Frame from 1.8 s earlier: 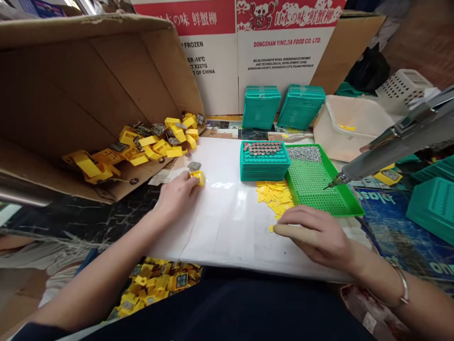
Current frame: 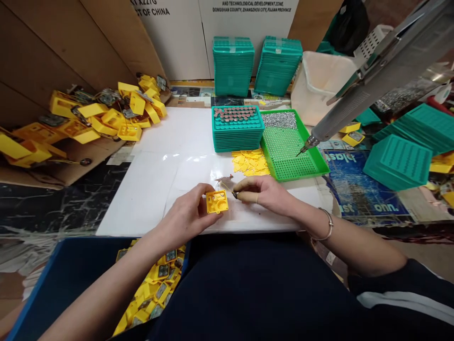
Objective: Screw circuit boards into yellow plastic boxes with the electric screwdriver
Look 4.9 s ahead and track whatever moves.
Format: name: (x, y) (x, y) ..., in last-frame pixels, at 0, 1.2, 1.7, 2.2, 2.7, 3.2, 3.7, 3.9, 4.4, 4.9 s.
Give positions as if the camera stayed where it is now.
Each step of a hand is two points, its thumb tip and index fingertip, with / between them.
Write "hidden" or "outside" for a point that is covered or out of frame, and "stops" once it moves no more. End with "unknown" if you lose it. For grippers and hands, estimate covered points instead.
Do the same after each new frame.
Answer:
yellow plastic box: (217, 202) (229, 198) (230, 189) (232, 193) (235, 195) (234, 191) (236, 194) (233, 193) (231, 192) (234, 195)
small wired circuit board: (225, 180) (241, 181) (239, 203) (241, 202) (236, 196) (241, 190) (240, 207) (238, 203) (236, 195) (236, 199)
left hand: (220, 211)/(215, 195) (236, 205)/(231, 186) (236, 197)/(232, 181) (241, 197)/(238, 184) (231, 190)/(241, 181) (239, 196)/(241, 177) (236, 195)/(242, 180) (238, 196)/(240, 183) (227, 194)/(236, 177) (228, 203)/(237, 179)
right hand: (237, 198)/(233, 195) (249, 196)/(241, 164) (252, 210)/(246, 203) (249, 209)/(243, 204) (244, 195)/(238, 190) (247, 190)/(247, 183) (256, 204)/(249, 200) (249, 205)/(241, 199) (248, 202)/(237, 198) (247, 200)/(238, 193)

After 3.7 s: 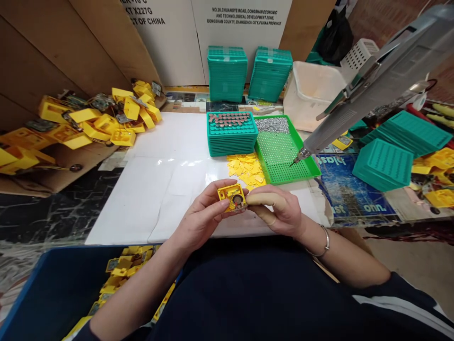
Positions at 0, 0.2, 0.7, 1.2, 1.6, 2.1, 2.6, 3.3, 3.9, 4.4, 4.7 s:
grey electric screwdriver: (372, 87) (372, 87) (372, 87) (372, 87) (372, 87) (372, 87) (339, 88) (338, 88) (381, 102) (384, 111) (340, 95)
yellow plastic box: (231, 198) (228, 197) (226, 196) (229, 199) (229, 196) (235, 197) (256, 196) (256, 195) (254, 196) (253, 200) (255, 200)
small wired circuit board: (235, 211) (233, 207) (231, 200) (231, 203) (229, 198) (235, 197) (256, 196) (256, 195) (254, 196) (253, 200) (255, 200)
left hand: (231, 200)/(236, 184) (233, 200)/(235, 188) (222, 199)/(231, 182) (223, 208)/(232, 184) (230, 206)/(236, 185) (234, 196)/(238, 185) (255, 195)/(259, 186) (256, 193)/(259, 185) (256, 195)/(259, 185) (253, 196)/(260, 195) (258, 197)/(261, 192)
right hand: (251, 208)/(243, 204) (244, 209)/(235, 203) (242, 206)/(232, 202) (242, 204)/(232, 198) (237, 196)/(233, 196) (346, 132)/(375, 102) (292, 116)/(290, 121) (288, 117)/(289, 120) (278, 158)/(265, 157) (265, 185)/(259, 177) (272, 177)/(261, 166)

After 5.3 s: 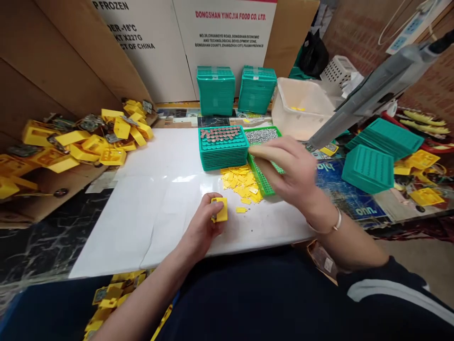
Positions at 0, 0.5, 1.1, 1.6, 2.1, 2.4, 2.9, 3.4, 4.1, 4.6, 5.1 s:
yellow plastic box: (219, 209) (222, 212) (218, 210) (223, 209) (223, 212) (219, 209) (224, 216) (206, 220) (227, 217) (240, 218) (236, 215)
left hand: (226, 203)/(223, 198) (217, 204)/(221, 200) (230, 217)/(219, 196) (225, 209)/(222, 196) (224, 207)/(223, 200) (227, 214)/(220, 197) (232, 225)/(228, 206) (207, 213)/(212, 207) (230, 210)/(233, 205) (242, 222)/(245, 211) (243, 210)/(244, 206)
right hand: (262, 159)/(254, 150) (229, 135)/(229, 140) (220, 203)/(218, 205) (225, 183)/(226, 182) (224, 139)/(224, 141) (220, 194)/(221, 195) (221, 216)/(229, 199) (242, 212)/(245, 212) (245, 213)/(238, 213) (238, 218)/(234, 207) (337, 182)/(355, 140)

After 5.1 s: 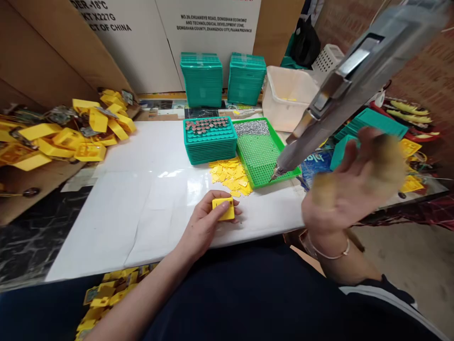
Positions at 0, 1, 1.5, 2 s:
grey electric screwdriver: (348, 90) (300, 102) (303, 98) (303, 109)
right hand: (319, 169)/(337, 124) (262, 127)/(261, 133) (261, 123)/(264, 129) (246, 155)/(238, 161)

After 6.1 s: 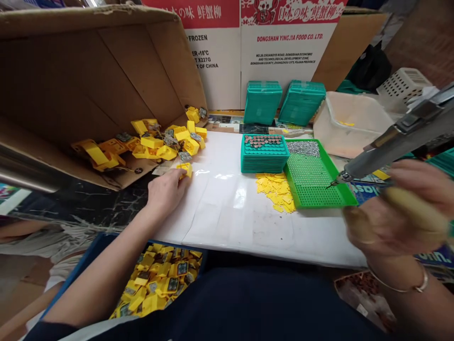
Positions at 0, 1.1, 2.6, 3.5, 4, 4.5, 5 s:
yellow plastic box: (184, 170) (226, 232) (252, 232) (268, 226) (261, 219) (258, 212) (263, 211)
small wired circuit board: hidden (228, 210) (252, 207) (272, 207) (268, 201) (274, 220) (273, 225)
left hand: (187, 178)/(186, 175) (229, 243)/(225, 247) (253, 240)/(253, 221) (280, 242)/(273, 217) (271, 227)/(263, 208) (268, 216)/(263, 204) (268, 215)/(268, 202)
right hand: (332, 207)/(373, 193) (227, 183)/(226, 184) (273, 221)/(274, 222) (274, 232)/(274, 235) (288, 211)/(279, 196) (288, 228)/(279, 222) (282, 233)/(277, 226)

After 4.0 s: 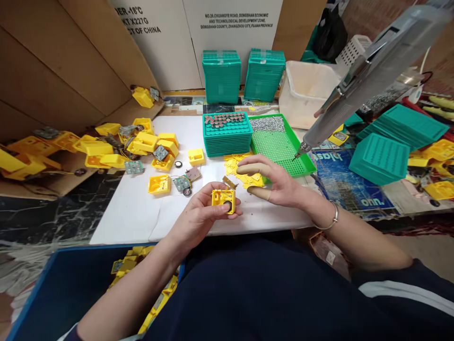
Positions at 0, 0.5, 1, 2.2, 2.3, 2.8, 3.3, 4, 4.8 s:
grey electric screwdriver: (369, 81) (369, 81) (369, 81) (369, 81) (369, 81) (369, 81) (369, 81) (345, 77) (319, 96)
yellow plastic box: (223, 201) (220, 195) (225, 193) (225, 195) (223, 194) (226, 198) (228, 199) (255, 195) (254, 196)
small wired circuit board: (229, 182) (233, 199) (234, 204) (231, 191) (229, 193) (227, 201) (227, 198) (255, 195) (254, 196)
left hand: (233, 206)/(226, 190) (230, 197)/(226, 186) (229, 195)/(230, 183) (234, 204)/(232, 183) (233, 202)/(232, 183) (223, 205)/(233, 184) (230, 202)/(235, 187) (255, 195)/(259, 186) (254, 193)/(257, 185)
right hand: (249, 189)/(237, 174) (248, 204)/(238, 200) (243, 210)/(236, 205) (234, 194)/(234, 183) (235, 197)/(233, 188) (235, 202)/(229, 197) (228, 197)/(229, 196) (299, 113)/(297, 105) (281, 120)/(281, 125)

